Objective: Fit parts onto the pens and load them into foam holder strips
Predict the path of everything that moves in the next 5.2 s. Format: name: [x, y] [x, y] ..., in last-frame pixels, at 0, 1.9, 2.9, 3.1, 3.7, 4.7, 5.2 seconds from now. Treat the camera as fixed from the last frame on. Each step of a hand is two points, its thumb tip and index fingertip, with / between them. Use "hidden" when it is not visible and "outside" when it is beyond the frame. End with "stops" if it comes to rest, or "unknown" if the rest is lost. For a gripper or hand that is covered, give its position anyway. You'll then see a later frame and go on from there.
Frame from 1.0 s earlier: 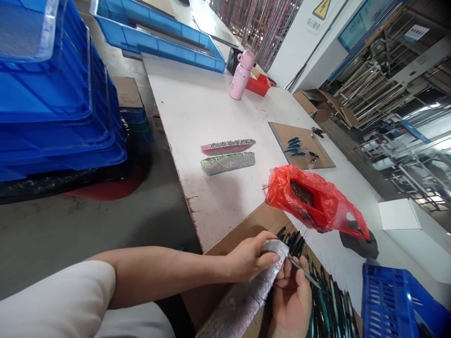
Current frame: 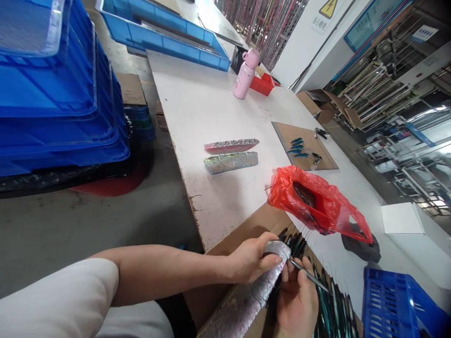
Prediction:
foil-covered foam holder strip: [246, 298] [237, 308] [242, 299] stops
left hand: [279, 261]/[279, 245] [275, 252]/[276, 240] [278, 255]/[278, 242] stops

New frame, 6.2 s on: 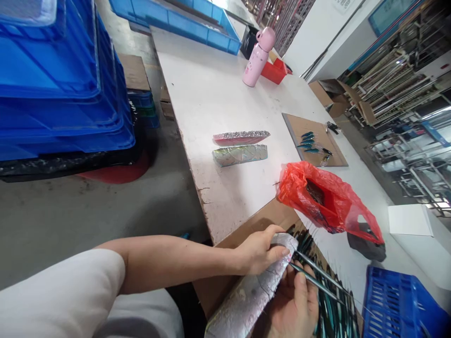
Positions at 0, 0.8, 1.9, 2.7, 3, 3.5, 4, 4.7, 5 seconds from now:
foil-covered foam holder strip: [252, 292] [244, 309] [246, 303] [249, 298] stops
dark teal metallic pen: hidden hidden hidden [301, 294] [301, 292] [302, 293] [307, 301] [300, 290] [300, 290]

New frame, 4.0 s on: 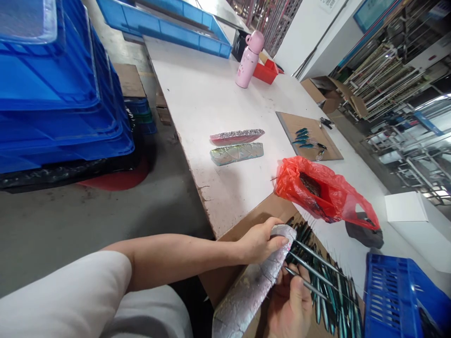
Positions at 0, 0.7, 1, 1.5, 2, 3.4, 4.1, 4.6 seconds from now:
dark teal metallic pen: [307, 284] [300, 276] [300, 276] [304, 280] [301, 276] [306, 279] [309, 279] [308, 282]
right hand: [298, 276]/[299, 268] [296, 274]/[292, 266] [297, 274]/[292, 267] [297, 276]/[295, 268] [296, 272]/[292, 266] [295, 271]/[295, 263] [302, 316]/[308, 308] unknown

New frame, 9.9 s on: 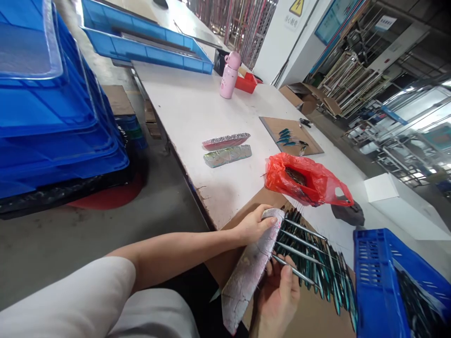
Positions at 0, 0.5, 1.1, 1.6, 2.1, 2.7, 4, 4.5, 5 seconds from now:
dark teal metallic pen: [295, 271] [295, 271] [295, 271] [292, 281] [284, 277] [286, 280] [304, 293] [299, 285] [292, 276]
right hand: [288, 267]/[286, 259] [288, 265]/[286, 259] [289, 268]/[286, 261] [281, 267]/[282, 264] [274, 261]/[275, 259] [275, 263]/[274, 261] [291, 275]/[293, 271] [296, 277]/[297, 270] [292, 272]/[296, 262]

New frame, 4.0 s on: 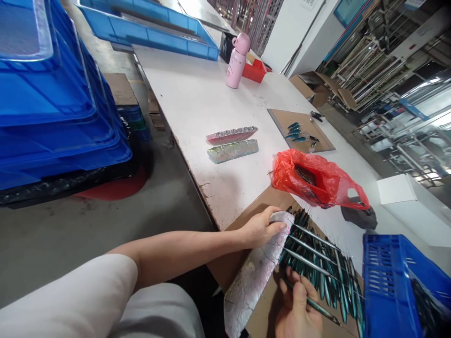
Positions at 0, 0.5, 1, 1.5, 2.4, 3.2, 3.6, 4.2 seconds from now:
dark teal metallic pen: [312, 302] [307, 293] [299, 283] [298, 280] [296, 272] [297, 272] [296, 271] [300, 275]
right hand: [299, 283]/[300, 278] [303, 285]/[304, 277] [299, 279]/[303, 268] [299, 277]/[301, 267] [297, 270]/[297, 264] stops

